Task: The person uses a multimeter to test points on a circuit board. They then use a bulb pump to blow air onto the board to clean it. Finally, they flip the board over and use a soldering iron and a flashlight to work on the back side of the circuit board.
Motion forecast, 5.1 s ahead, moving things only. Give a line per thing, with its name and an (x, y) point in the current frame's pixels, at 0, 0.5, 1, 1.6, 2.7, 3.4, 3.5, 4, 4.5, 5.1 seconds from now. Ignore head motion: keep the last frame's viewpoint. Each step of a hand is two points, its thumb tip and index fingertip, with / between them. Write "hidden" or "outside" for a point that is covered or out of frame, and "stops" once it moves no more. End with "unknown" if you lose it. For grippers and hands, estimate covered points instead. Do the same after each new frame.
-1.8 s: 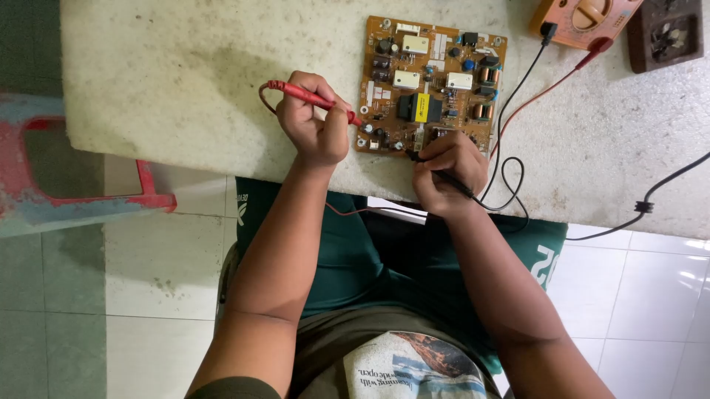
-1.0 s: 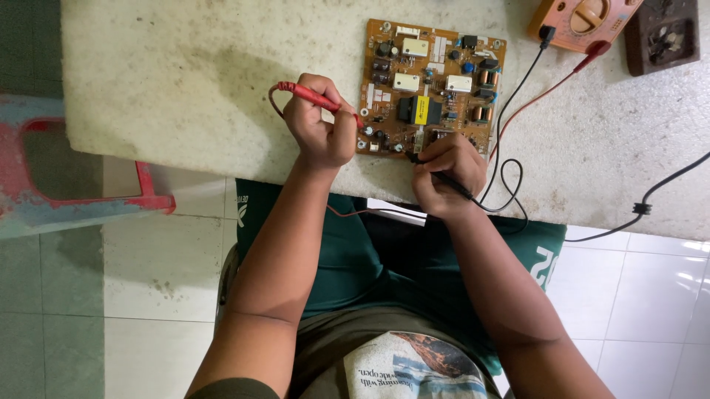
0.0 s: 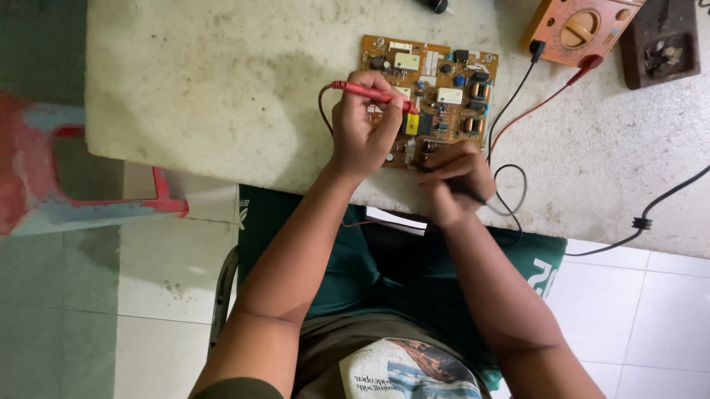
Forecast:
red multimeter probe: (377, 95) (400, 79) (413, 97) (416, 100) (424, 105) (398, 77) stops
black multimeter probe: (453, 182) (532, 120) (502, 131) (499, 130) stops
left hand: (397, 99)/(392, 94) (425, 83)/(419, 78) (433, 103)/(429, 96) (435, 106)/(431, 105) (440, 107)/(437, 108) (420, 81)/(415, 78) (419, 85)/(413, 79) (418, 87)/(412, 90) stops
right hand: (431, 169)/(434, 182) (513, 119)/(527, 120) (483, 127)/(491, 127) (479, 124)/(487, 126) stops

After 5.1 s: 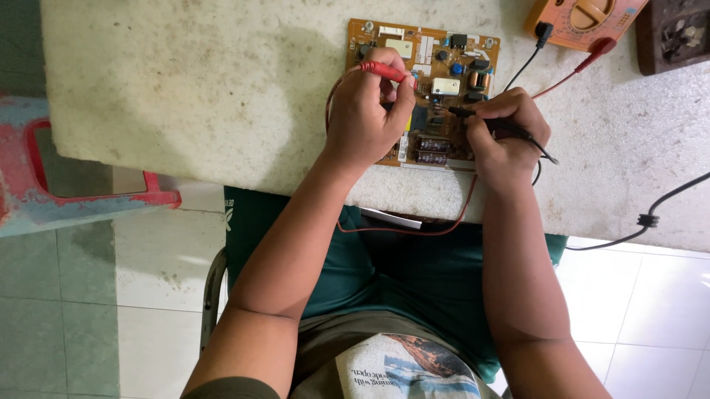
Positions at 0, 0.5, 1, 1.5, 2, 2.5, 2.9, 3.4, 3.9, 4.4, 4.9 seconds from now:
red multimeter probe: (389, 73) (390, 74) (391, 74) (391, 74) (392, 74) (392, 74) (392, 75) (392, 75) (305, 47) (267, 56) (276, 74)
black multimeter probe: (496, 123) (534, 135) (512, 120) (513, 120) (513, 120) (528, 128) (523, 124) (522, 126) (534, 132) (649, 141) (612, 133)
left hand: (409, 78)/(403, 81) (411, 79)/(404, 84) (411, 81)/(404, 82) (410, 79)/(404, 83) (412, 80)/(404, 82) (411, 80)/(404, 83) (410, 80)/(405, 84) (411, 80)/(405, 86) (329, 44)/(319, 43) (288, 54)/(279, 51) (327, 94)/(255, 54)
right hand: (477, 118)/(483, 120) (510, 134)/(526, 134) (491, 113)/(498, 116) (491, 114)/(495, 115) (491, 115)/(495, 115) (514, 126)/(522, 126) (512, 124)/(514, 125) (505, 123)/(511, 124) (512, 126)/(522, 126) (653, 134)/(656, 139) (563, 136)/(611, 127)

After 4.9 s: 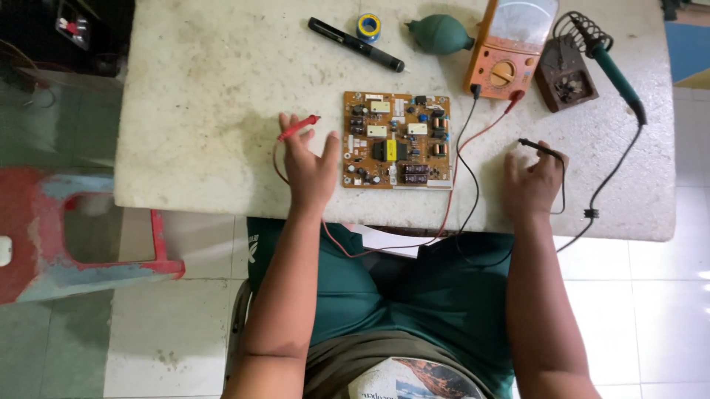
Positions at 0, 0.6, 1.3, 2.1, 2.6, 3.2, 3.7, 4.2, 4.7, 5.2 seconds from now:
green rubber bulb blower: (440, 34) (440, 34) (429, 30) (407, 122) (403, 125) (397, 122) (398, 121) (391, 129) (387, 128) (395, 124)
left hand: (336, 135)/(284, 114) (459, 284)/(445, 291) (436, 260)/(438, 245) (441, 260)/(438, 258) (442, 256)/(436, 257) (441, 251)/(437, 254) (443, 252)/(438, 254) (444, 256)/(439, 256) stops
right hand: (509, 157)/(539, 146) (484, 138)/(479, 126) (450, 12)/(445, 38) (389, 135)/(418, 101) (392, 132)/(408, 122) (388, 130)/(405, 123) (389, 128)/(406, 120) (383, 135)/(396, 132) (380, 133)/(394, 122) (383, 130)/(404, 123)

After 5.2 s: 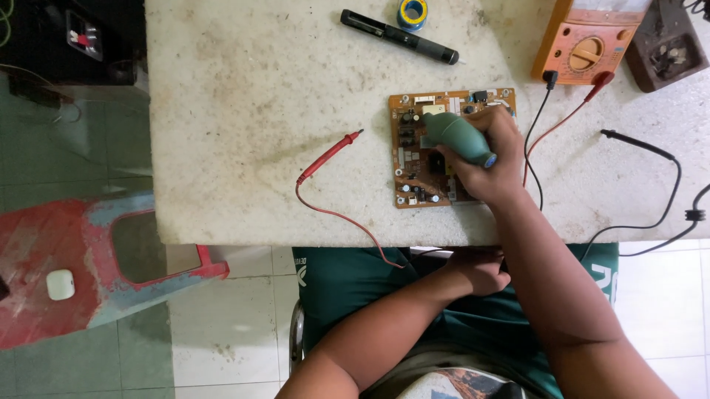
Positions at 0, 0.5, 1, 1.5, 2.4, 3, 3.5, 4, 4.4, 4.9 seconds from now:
green rubber bulb blower: (458, 137) (465, 135) (453, 138) (464, 134) (466, 130) (459, 126) (467, 129) (459, 139) (510, 142) (613, 165)
left hand: (507, 269)/(500, 263) (505, 267)/(500, 266) (507, 267)/(499, 266) (506, 270)/(501, 259) (504, 269)/(498, 262) (508, 268)/(498, 269) (503, 270)/(495, 269) (507, 269)/(498, 269) (507, 267)/(497, 268) (504, 272)/(502, 246)
right hand: (442, 143)/(469, 134) (453, 137)/(476, 144) (432, 157)/(466, 117) (448, 139)/(472, 120) (456, 131)/(472, 128) (438, 142)/(471, 106) (441, 139)/(474, 118) (432, 148)/(459, 131) (477, 152)/(524, 134) (571, 170)/(634, 146)

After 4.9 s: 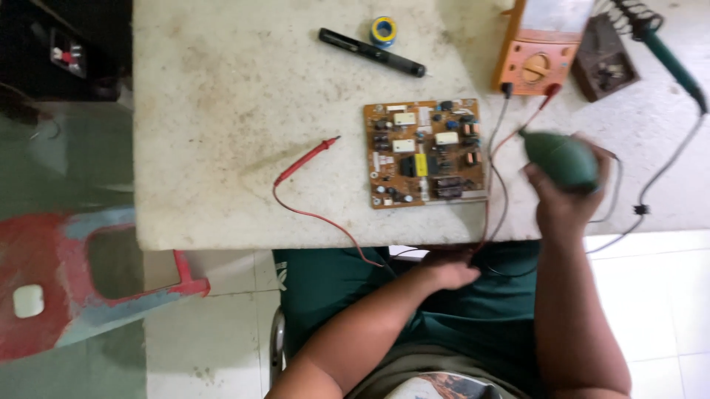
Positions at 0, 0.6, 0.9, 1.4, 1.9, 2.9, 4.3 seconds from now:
green rubber bulb blower: (560, 160) (469, 53) (476, 42) (442, 39) stops
brown and green circuit board: (425, 153) (425, 153) (425, 153) (425, 153) (429, 154) (422, 124) (428, 164)
left hand: (479, 271)/(477, 247) (463, 265)/(460, 254) (453, 262)/(455, 251) (459, 267)/(453, 253) (451, 267)/(449, 258) (459, 268)/(452, 259) (515, 323)/(518, 296)
right hand: (529, 167)/(580, 145) (498, 38)/(470, 55) (484, 56)/(480, 61) (459, 92)/(471, 51) (431, 131)/(437, 92) (442, 153)/(449, 161) (515, 172)/(518, 177)

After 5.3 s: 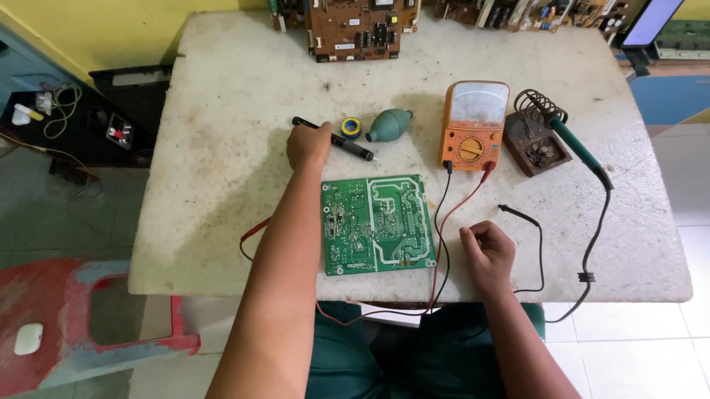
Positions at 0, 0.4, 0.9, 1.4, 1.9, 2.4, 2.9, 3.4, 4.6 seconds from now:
black pen-shaped desoldering pump: (334, 139) (316, 134) (302, 129) (321, 126) (321, 124) (276, 173) (272, 247) (284, 220) (321, 198)
teal-handled soldering iron: (564, 133) (564, 133) (564, 133) (564, 133) (564, 133) (564, 133) (567, 137) (645, 186) (474, 229)
left hand: (326, 130)/(324, 143) (321, 119)/(315, 134) (283, 101)/(314, 129) (319, 102)/(336, 135) (325, 118)/(328, 131) (289, 166)/(293, 166) (259, 238)/(273, 229) (275, 213)/(283, 210) (315, 191)/(318, 190)
right hand: (463, 228)/(465, 238) (465, 229)/(466, 240) (459, 228)/(460, 238) (452, 231)/(457, 238) (456, 233)/(457, 241) (570, 233)/(564, 217) (581, 156)/(583, 144) (680, 219)/(679, 203) (478, 239)/(479, 227)

